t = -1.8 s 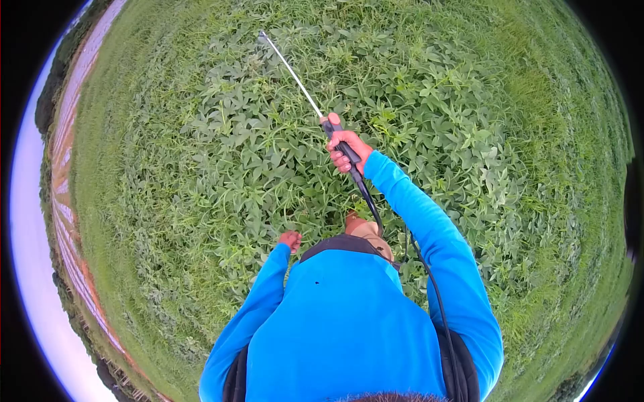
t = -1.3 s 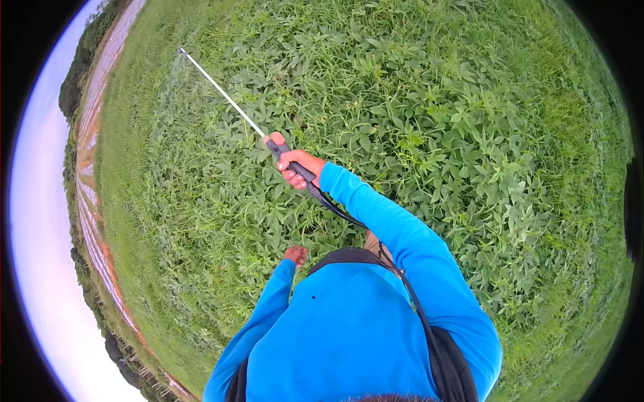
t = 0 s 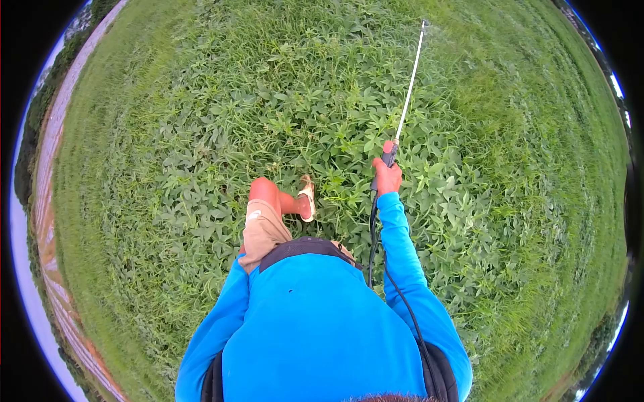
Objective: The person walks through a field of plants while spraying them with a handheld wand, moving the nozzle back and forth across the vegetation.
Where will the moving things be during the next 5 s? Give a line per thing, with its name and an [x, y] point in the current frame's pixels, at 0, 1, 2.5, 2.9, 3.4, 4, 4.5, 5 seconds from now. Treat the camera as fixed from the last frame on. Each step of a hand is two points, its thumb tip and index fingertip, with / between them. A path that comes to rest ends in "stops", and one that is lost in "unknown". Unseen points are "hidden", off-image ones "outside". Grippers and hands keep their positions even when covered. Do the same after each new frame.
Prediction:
metal spray wand with black handle: [404, 114] [220, 63] outside outside outside outside outside outside
left hand: [259, 248]/[260, 249] [262, 151]/[265, 156] [250, 113]/[252, 116] [254, 115]/[255, 120] [236, 51]/[239, 55] [216, 58]/[219, 62] [227, 53]/[228, 54] [238, 24]/[240, 26]
right hand: [376, 162]/[382, 167] [251, 75]/[250, 79] outside/[336, 1] outside/[357, 3] outside outside outside outside

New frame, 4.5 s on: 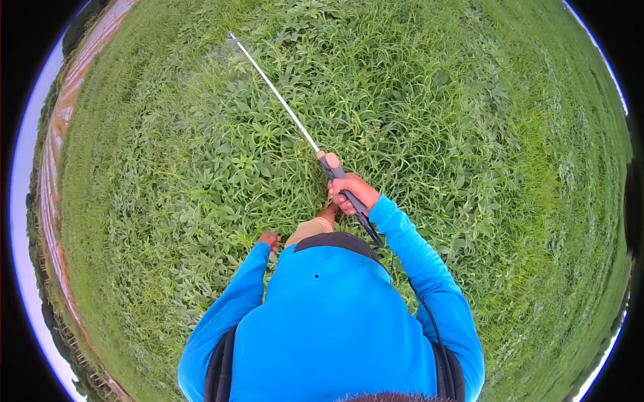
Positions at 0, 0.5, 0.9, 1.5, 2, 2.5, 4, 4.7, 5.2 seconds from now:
metal spray wand with black handle: [298, 123] [427, 192] [482, 199] [499, 123] [385, 39] [269, 0] [512, 53] [491, 28] outside
left hand: [277, 236]/[279, 239] [312, 197]/[313, 201] [289, 243]/[288, 246] [301, 169]/[302, 173] [297, 138]/[298, 143] [288, 147]/[290, 151] [323, 66]/[325, 71] [317, 72]/[314, 75] [331, 60]/[329, 66]
right hand: [336, 188]/[338, 192] [442, 276]/[440, 274] [471, 262]/[469, 263] [493, 164]/[489, 168] [419, 80]/[412, 85] [300, 19]/[300, 24] [496, 65]/[494, 70] [487, 46]/[484, 48] [433, 6]/[429, 8]

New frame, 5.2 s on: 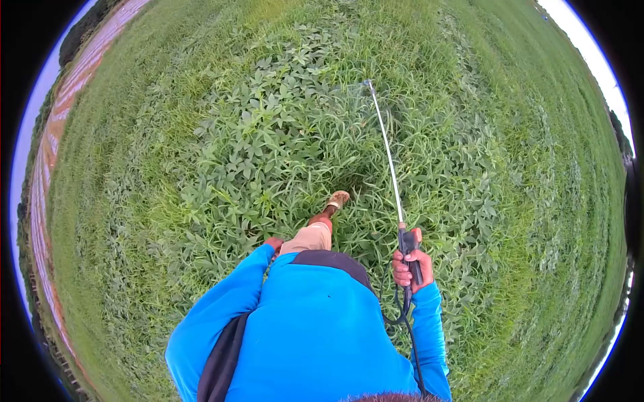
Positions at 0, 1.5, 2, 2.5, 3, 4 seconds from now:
metal spray wand with black handle: [395, 187] [450, 79] [506, 99] [448, 58] [354, 4] [402, 17]
left hand: [284, 243]/[283, 246] [325, 133]/[325, 137] [318, 141]/[318, 145] [316, 117]/[316, 122] [331, 85]/[331, 89] [333, 97]/[333, 102]
right hand: [411, 257]/[404, 259] [476, 113]/[472, 117] [499, 130]/[500, 137] [459, 86]/[455, 88] [382, 22]/[380, 25] [411, 37]/[410, 40]

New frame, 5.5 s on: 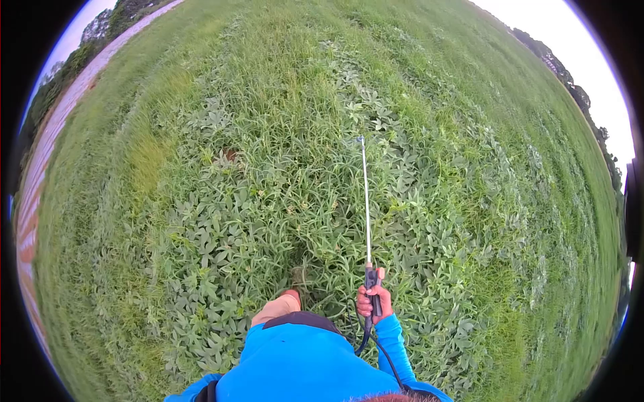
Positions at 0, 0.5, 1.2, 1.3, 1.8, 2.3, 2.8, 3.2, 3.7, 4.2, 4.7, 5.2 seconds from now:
metal spray wand with black handle: [368, 231] [244, 194] [190, 156] [205, 144] [301, 132] [376, 132] [339, 107] [234, 106] [197, 104] [264, 67] [315, 56] [335, 52]
left hand: [273, 319]/[271, 319] [260, 278]/[260, 280] [249, 304]/[248, 303] [250, 303]/[249, 302] [254, 296]/[255, 296] [257, 288]/[258, 289] [250, 251]/[252, 255] [245, 247]/[247, 250] [234, 254]/[236, 257] [225, 180]/[228, 183] [228, 165]/[228, 171] [237, 155]/[236, 160]
right hand: [371, 290]/[368, 293] [299, 243]/[297, 246] [231, 194]/[232, 198] [240, 186]/[240, 190] [324, 181]/[322, 184] [379, 174]/[378, 179] [347, 142]/[346, 146] [258, 129]/[256, 134] [216, 124]/[217, 128] [260, 87]/[262, 90] [308, 72]/[308, 76] [324, 69]/[324, 73]

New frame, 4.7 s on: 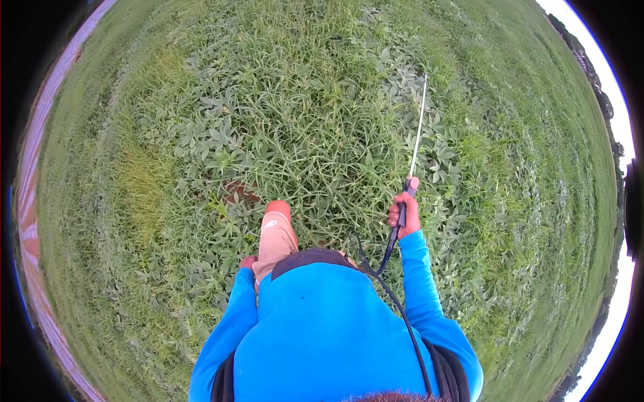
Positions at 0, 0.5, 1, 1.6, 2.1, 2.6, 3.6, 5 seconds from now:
metal spray wand with black handle: [416, 152] [437, 123] [329, 75] [215, 68] [251, 37] [337, 18] outside outside
left hand: [259, 258]/[259, 260] [266, 231]/[264, 232] [265, 164]/[269, 168] [253, 179]/[256, 183] [260, 138]/[262, 142] [256, 137]/[258, 143] [245, 88]/[249, 92] [257, 94]/[259, 97]
right hand: [401, 196]/[399, 202] [416, 160]/[414, 165] [353, 117]/[350, 121] [252, 91]/[252, 95] [277, 57]/[279, 62] [352, 42]/[351, 47] outside/[267, 3] outside

